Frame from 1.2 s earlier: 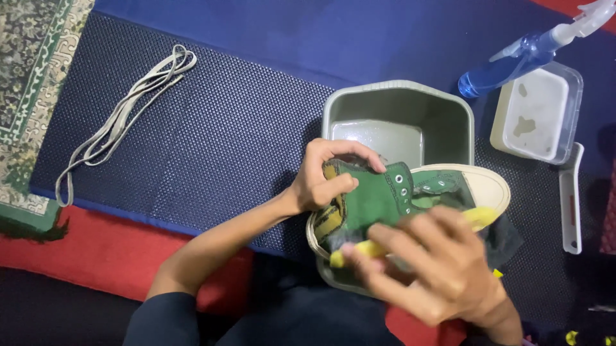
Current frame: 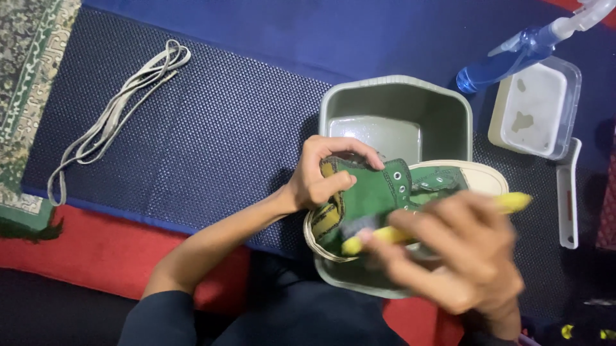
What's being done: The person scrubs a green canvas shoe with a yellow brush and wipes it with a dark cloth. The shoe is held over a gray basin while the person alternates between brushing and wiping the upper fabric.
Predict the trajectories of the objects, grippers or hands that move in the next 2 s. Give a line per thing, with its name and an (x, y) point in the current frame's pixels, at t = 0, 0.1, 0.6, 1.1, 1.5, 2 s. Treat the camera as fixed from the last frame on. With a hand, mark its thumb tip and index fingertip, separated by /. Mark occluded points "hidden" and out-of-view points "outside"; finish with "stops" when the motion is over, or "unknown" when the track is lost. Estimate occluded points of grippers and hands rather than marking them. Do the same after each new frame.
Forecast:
yellow brush: (435, 224) (429, 233) (443, 220) (418, 232) (409, 233) (438, 218)
right hand: (356, 235)/(375, 247) (370, 234)/(378, 242) (353, 238)/(380, 247) (354, 239)/(381, 249) (350, 243)/(377, 251) (370, 225)/(379, 233)

